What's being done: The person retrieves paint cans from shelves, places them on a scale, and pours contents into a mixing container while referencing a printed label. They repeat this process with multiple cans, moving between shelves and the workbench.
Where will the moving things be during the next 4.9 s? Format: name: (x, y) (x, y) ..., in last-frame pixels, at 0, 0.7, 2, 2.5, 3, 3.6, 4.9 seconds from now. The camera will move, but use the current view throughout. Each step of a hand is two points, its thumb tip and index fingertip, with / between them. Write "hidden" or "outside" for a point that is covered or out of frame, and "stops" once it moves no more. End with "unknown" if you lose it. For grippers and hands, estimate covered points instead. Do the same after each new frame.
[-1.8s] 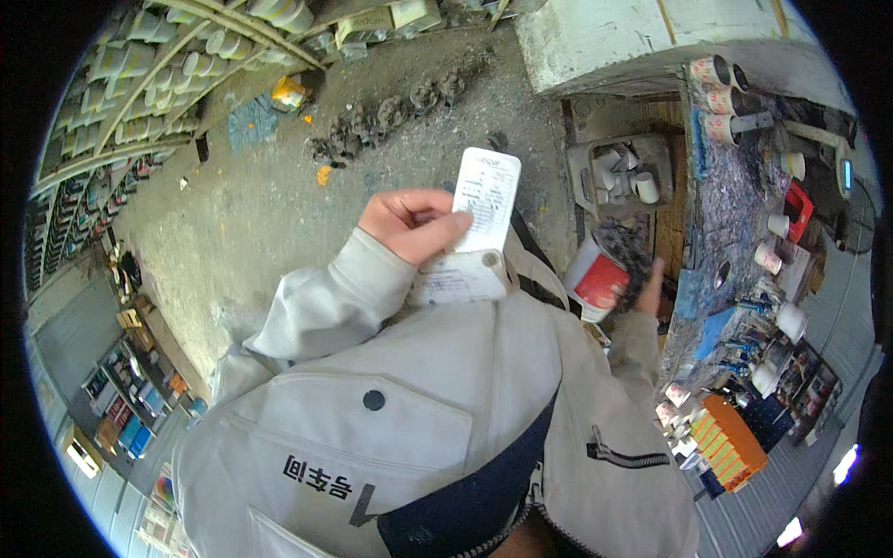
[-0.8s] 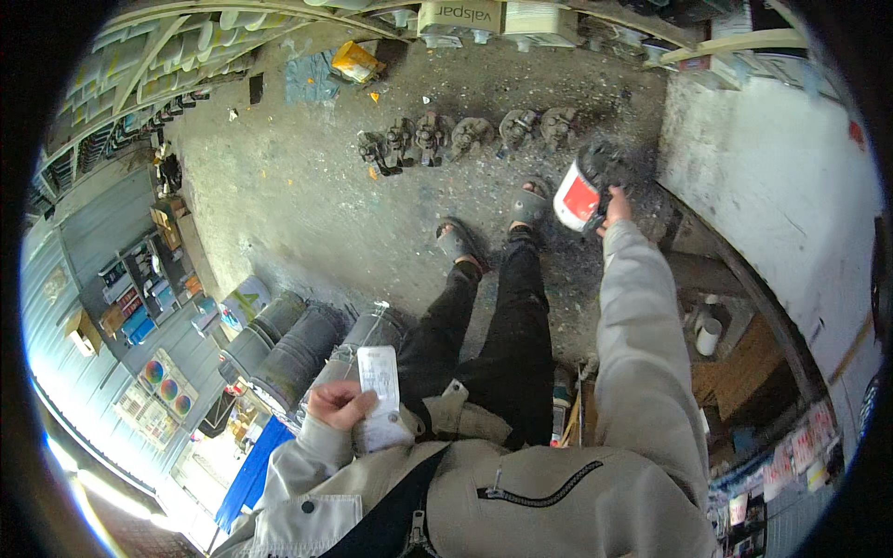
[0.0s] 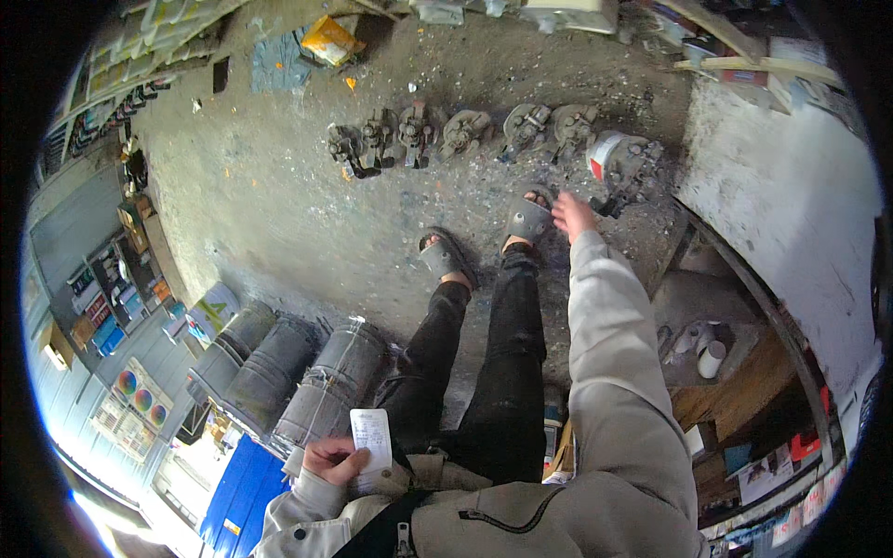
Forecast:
white paint formula card deck: (373, 449) (366, 449) (378, 439) (383, 439) (341, 465) (133, 420) (57, 326)
small white paint can with blue label: (466, 133) (466, 133) (462, 162) (472, 108) (472, 108) hidden hidden
left hand: (364, 455)/(368, 454) (356, 453)/(363, 453) (371, 446)/(374, 448) (373, 448)/(376, 449) (333, 468)/(339, 476) (135, 427)/(137, 415) (56, 329)/(57, 324)
right hand: (562, 190)/(557, 195) (501, 245)/(508, 248) (490, 114)/(475, 139) (492, 164)/(490, 167) (562, 300)/(558, 305) (385, 132)/(393, 148) (55, 317)/(59, 310)

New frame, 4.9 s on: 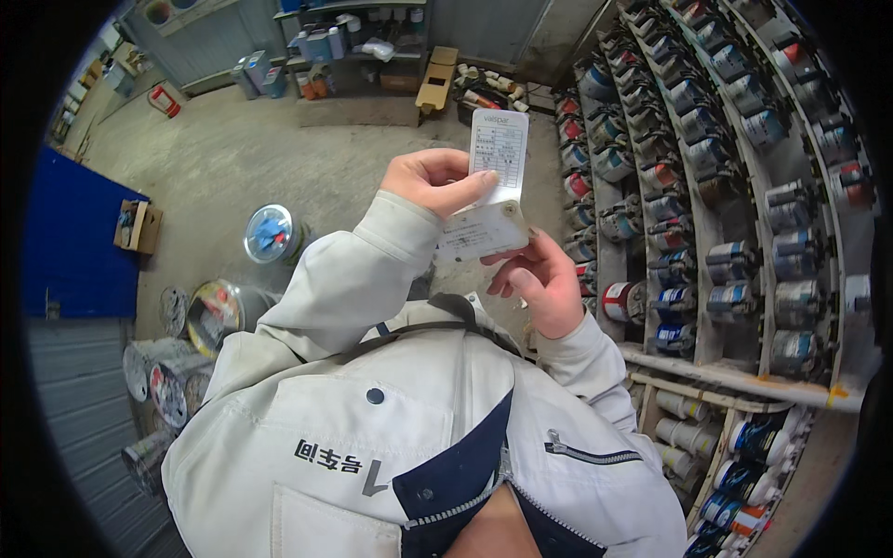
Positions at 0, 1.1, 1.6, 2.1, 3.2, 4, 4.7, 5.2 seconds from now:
white paint formula card deck: (493, 188) (566, 34) (552, 3) (590, 30) (530, 428) outside outside outside
small paint can with orange-red label: hidden outside outside (630, 140) (293, 495) (293, 511) outside outside
left hand: (491, 181)/(491, 178) (567, 28)/(570, 33) (555, 1)/(562, 6) (587, 28)/(592, 30) (529, 427)/(517, 432) outside outside outside
right hand: (523, 262)/(511, 235) (662, 24)/(661, 24) outside (651, 146)/(631, 135) (236, 480)/(263, 477) (271, 502)/(279, 488) (320, 537)/(321, 523) outside

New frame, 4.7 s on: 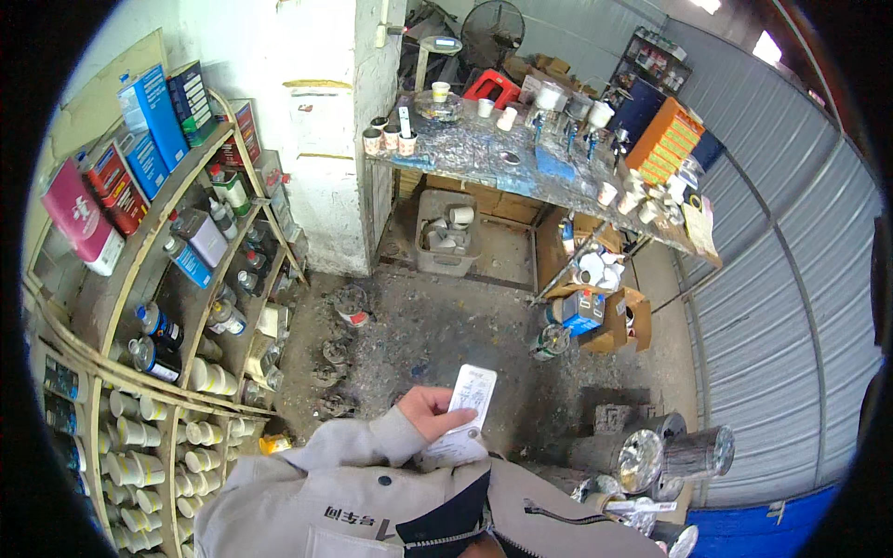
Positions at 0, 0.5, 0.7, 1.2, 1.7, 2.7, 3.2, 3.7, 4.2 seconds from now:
white paint formula card deck: (465, 412) (450, 252) (432, 206) (451, 150) (446, 140) (424, 146) (460, 128) (439, 128) (413, 132)
small paint can with orange-red label: (534, 410) (523, 269) (502, 172) (470, 131) (466, 130) (466, 130) (466, 130) (460, 116) (439, 107)
left hand: (469, 416)/(475, 412) (454, 252)/(457, 255) (437, 203)/(439, 206) (455, 147)/(454, 151) (448, 138)/(448, 141) (427, 143)/(426, 147) (462, 125)/(462, 129) (441, 125)/(444, 129) (413, 130)/(418, 133)
right hand: (526, 455)/(519, 467) (546, 285)/(532, 294) (532, 191)/(517, 199) (487, 143)/(481, 150) (499, 124)/(491, 134) (453, 61)/(452, 62) (498, 151)/(488, 158) (474, 93)/(462, 105) (454, 79)/(447, 93)

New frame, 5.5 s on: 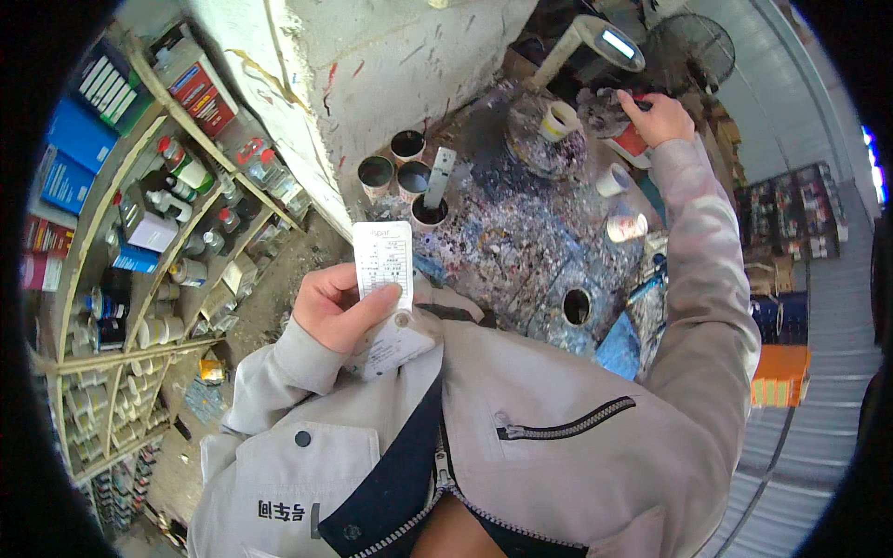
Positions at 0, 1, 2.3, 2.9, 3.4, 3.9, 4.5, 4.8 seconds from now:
white paint formula card deck: (386, 296) (404, 333) stops
small paint can with orange-red label: (624, 128) (613, 111) stops
left hand: (392, 296)/(405, 283) (410, 333)/(417, 316) (419, 330)/(424, 314) stops
right hand: (619, 97)/(646, 101) (618, 83)/(627, 81) (618, 85)/(630, 84) (611, 86)/(626, 84) (602, 93)/(630, 86) (616, 89)/(629, 89) (604, 92)/(627, 86) (600, 94)/(629, 85)

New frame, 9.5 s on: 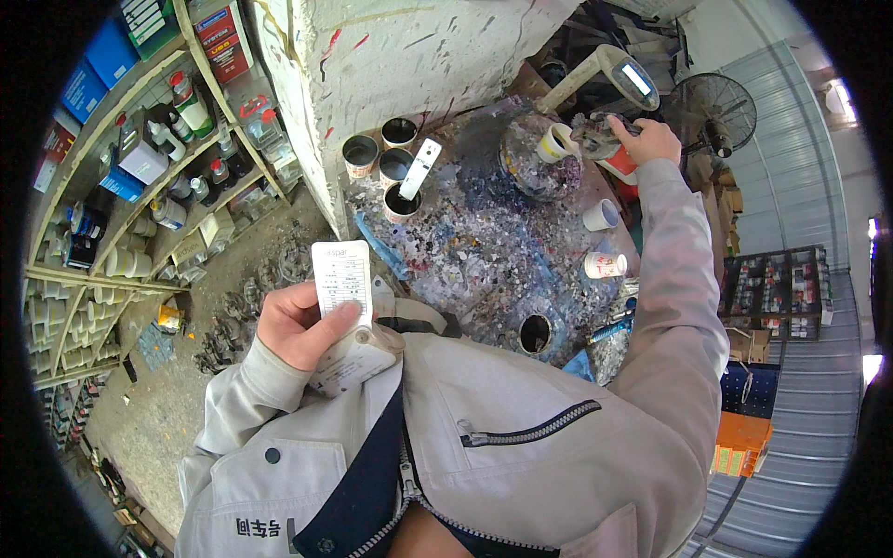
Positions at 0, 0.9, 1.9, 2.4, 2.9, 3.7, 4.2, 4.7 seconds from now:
white paint formula card deck: (346, 314) hidden (351, 314) (373, 333) (298, 420) (238, 539) (192, 490) (223, 453)
small paint can with orange-red label: (611, 149) (610, 149) (626, 192) (590, 248) (541, 257) (278, 367) (246, 331) (292, 338)
right hand: (611, 122)/(639, 124) (606, 122)/(638, 123) (690, 231)/(655, 229) (665, 303)/(624, 275) (636, 313)/(591, 280) (279, 309)/(275, 335) (241, 283)/(237, 308) (297, 316)/(293, 331)

